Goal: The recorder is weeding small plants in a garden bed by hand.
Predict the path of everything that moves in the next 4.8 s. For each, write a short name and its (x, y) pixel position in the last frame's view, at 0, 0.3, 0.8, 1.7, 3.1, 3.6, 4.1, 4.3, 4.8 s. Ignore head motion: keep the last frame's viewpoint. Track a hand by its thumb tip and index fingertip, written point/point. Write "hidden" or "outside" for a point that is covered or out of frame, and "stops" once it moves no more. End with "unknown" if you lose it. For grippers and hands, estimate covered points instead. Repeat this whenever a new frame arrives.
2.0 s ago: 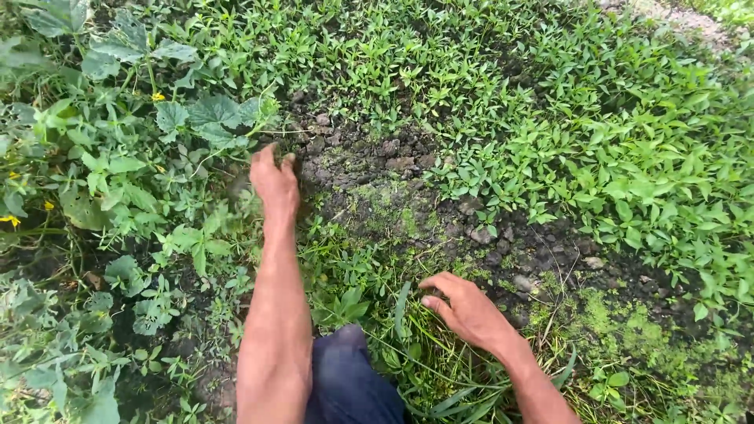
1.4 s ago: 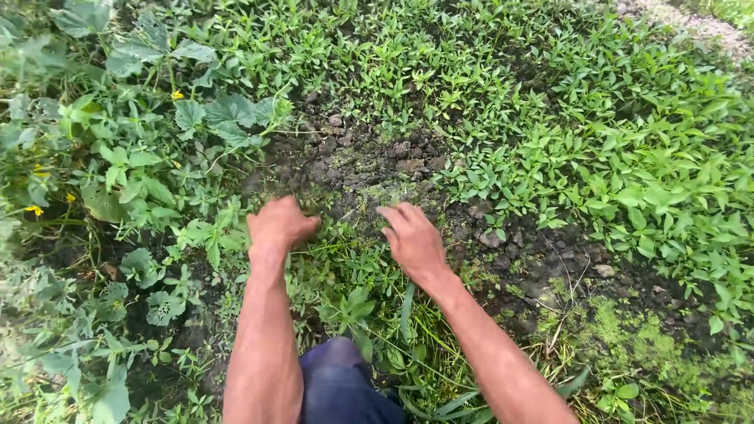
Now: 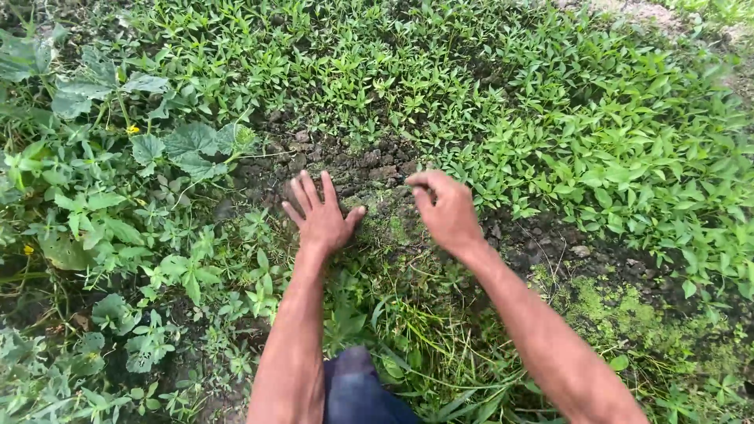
right hand: (417, 190)/(409, 182) (403, 103)/(395, 103) (382, 121)/(378, 121) (380, 132)/(372, 120) (369, 118)/(366, 115) (362, 118)/(359, 115) (357, 114)/(359, 114) (351, 103)/(355, 104) (326, 121)/(323, 117)

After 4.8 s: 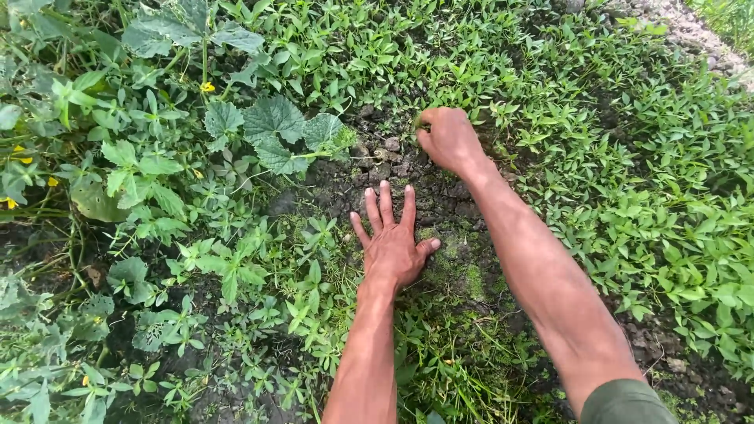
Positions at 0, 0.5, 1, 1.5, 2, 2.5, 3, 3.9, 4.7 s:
right hand: (419, 132)/(415, 126) (419, 122)/(419, 115) (423, 123)/(414, 120) (415, 134)/(402, 129) (433, 99)/(430, 99) (419, 125)/(410, 119) (397, 124)/(390, 121) (403, 117)/(398, 112) (409, 127)/(414, 125)

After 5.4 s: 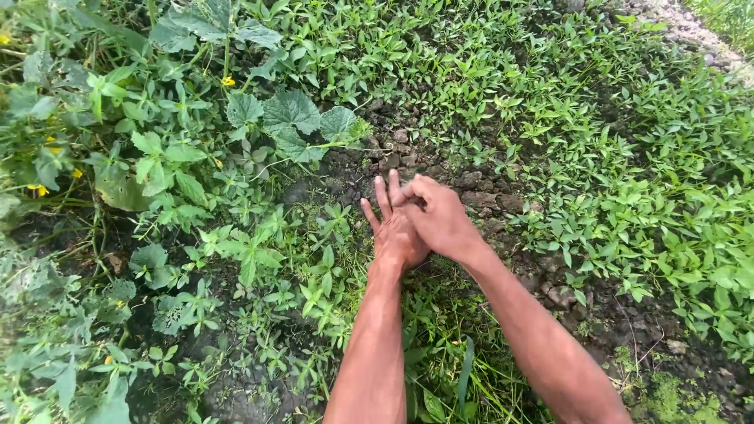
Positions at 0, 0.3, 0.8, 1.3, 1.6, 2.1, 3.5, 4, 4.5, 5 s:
left hand: (426, 228)/(416, 180) (449, 235)/(420, 178) (459, 242)/(429, 194) (458, 246)/(466, 223) (531, 275)/(525, 250) (541, 367)/(535, 320) outside/(618, 379) (649, 373)/(663, 332) (657, 261)/(664, 239) (642, 264)/(647, 226)
right hand: (403, 210)/(398, 203) (459, 240)/(448, 227) (586, 313)/(571, 297) (583, 333)/(571, 314) (582, 343)/(567, 322) (601, 379)/(585, 358) outside/(686, 411) (705, 359)/(698, 338) (704, 261)/(693, 244) (666, 246)/(666, 238)

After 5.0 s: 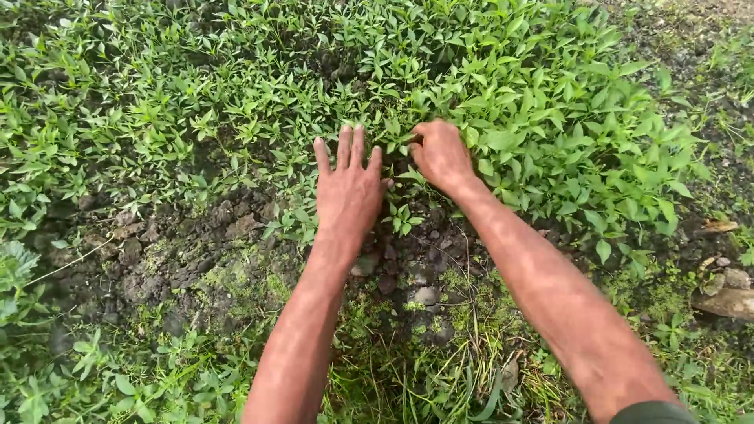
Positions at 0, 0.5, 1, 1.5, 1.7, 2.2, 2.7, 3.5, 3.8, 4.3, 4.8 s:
left hand: (390, 181)/(374, 145) (403, 171)/(402, 144) (404, 172)/(379, 141) (401, 176)/(378, 140) (402, 177)/(378, 141) (401, 177)/(379, 141) (402, 178)/(379, 143) (396, 165)/(374, 128) (367, 154)/(372, 110) (378, 156)/(363, 113) (379, 154)/(378, 125)
right hand: (414, 146)/(412, 139) (410, 145)/(407, 136) (417, 138)/(419, 135) (420, 121)/(414, 111) (414, 117)/(406, 110) (423, 117)/(406, 112) (417, 124)/(404, 127) (408, 125)/(398, 119) (403, 130)/(392, 121) (390, 133)/(391, 125) (413, 100)/(416, 99)

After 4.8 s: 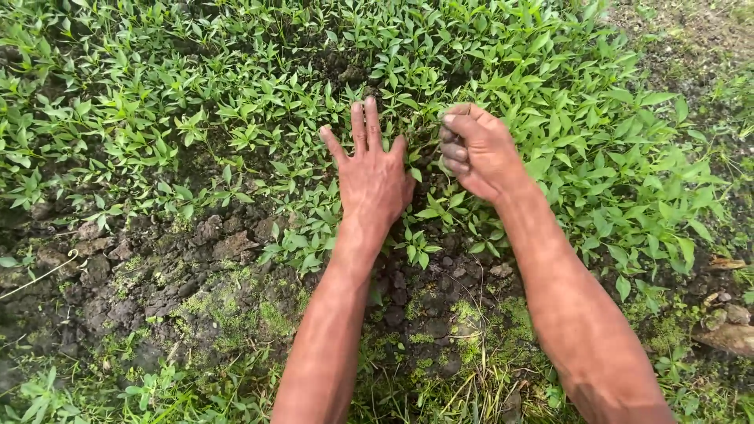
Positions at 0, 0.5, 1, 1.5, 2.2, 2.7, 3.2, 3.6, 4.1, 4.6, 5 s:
small bunch of muddy weeds: (447, 127) hidden hidden hidden hidden (435, 116) hidden hidden hidden hidden (449, 104)
left hand: (400, 173)/(400, 142) (396, 170)/(393, 170) (394, 168)/(393, 164) (394, 167)/(393, 157) (394, 165)/(393, 154) (392, 166)/(391, 155) (395, 165)/(394, 151) (393, 166)/(394, 152) (396, 165)/(395, 150) (392, 170)/(396, 144) (415, 134)/(379, 85)
right hand: (444, 121)/(447, 119) (433, 132)/(419, 134) (435, 138)/(432, 138) (433, 131)/(434, 128) (426, 130)/(431, 129) (445, 114)/(458, 111) (421, 131)/(416, 125) (416, 125)/(420, 119) (411, 120)/(417, 115) (402, 110)/(408, 107) (452, 87)/(449, 90)

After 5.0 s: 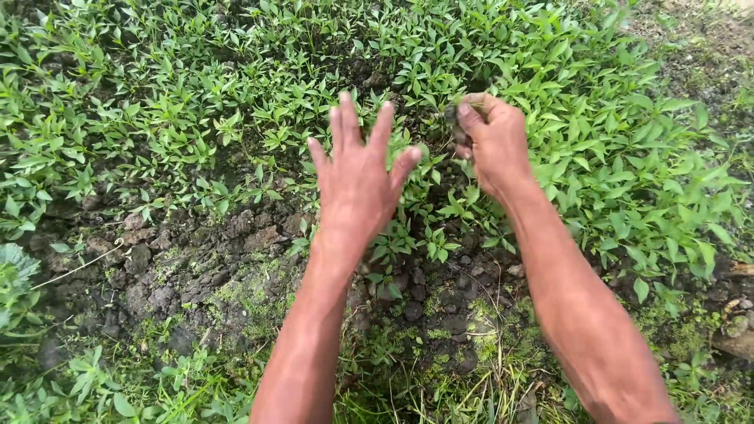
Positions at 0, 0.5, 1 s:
small bunch of muddy weeds: (455, 121) (450, 348) hidden
left hand: (420, 152)/(386, 105) (275, 128)/(201, 77) (440, 210)/(434, 169)
right hand: (458, 105)/(455, 108) (477, 368)/(445, 336) (474, 376)/(465, 370)

